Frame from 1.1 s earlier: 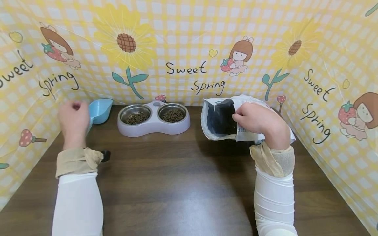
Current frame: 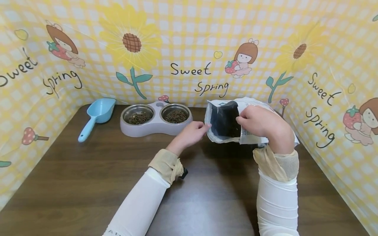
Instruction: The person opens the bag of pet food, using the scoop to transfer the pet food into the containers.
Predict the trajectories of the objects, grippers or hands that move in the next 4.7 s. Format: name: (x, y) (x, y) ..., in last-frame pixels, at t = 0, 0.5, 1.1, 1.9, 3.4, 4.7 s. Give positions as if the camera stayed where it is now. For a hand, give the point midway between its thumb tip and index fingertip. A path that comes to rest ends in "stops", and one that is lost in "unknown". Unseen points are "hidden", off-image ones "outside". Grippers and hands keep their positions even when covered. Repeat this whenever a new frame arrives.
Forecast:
left hand: (201, 129) (203, 134) (200, 118) (212, 95) (208, 80) (268, 90)
right hand: (236, 122) (237, 121) (248, 107) (266, 96) (268, 101) (280, 107)

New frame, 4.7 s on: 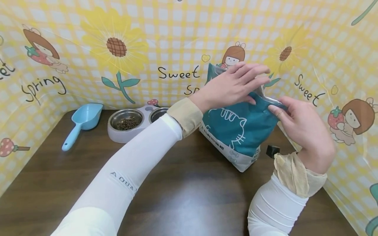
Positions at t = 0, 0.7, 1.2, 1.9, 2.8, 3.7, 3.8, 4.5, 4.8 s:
left hand: (255, 93) (251, 97) (249, 97) (244, 97) (237, 97) (232, 93) (231, 93) (224, 89) (221, 88)
right hand: (266, 111) (268, 111) (268, 111) (254, 97) (251, 97) (248, 95) stops

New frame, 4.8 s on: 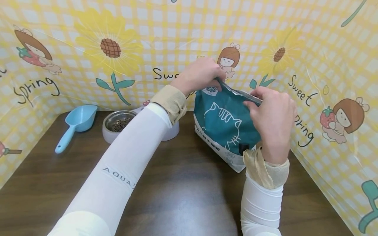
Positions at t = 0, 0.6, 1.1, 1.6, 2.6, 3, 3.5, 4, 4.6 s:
teal pet food bag: (227, 122) (227, 120) (222, 108) (222, 107) (219, 104) stops
left hand: (216, 88) (210, 83) (200, 77) (193, 71) (187, 69) (189, 68) (200, 72) (202, 68) (215, 74)
right hand: (241, 97) (244, 91) (248, 77) (248, 78) (248, 77) (250, 76) (247, 77) stops

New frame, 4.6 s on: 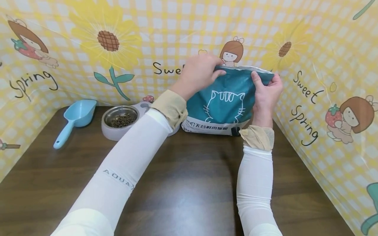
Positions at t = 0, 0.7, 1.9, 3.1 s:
left hand: (217, 70) (234, 69) (185, 100) (183, 91)
right hand: (250, 72) (251, 71) (241, 101) (245, 94)

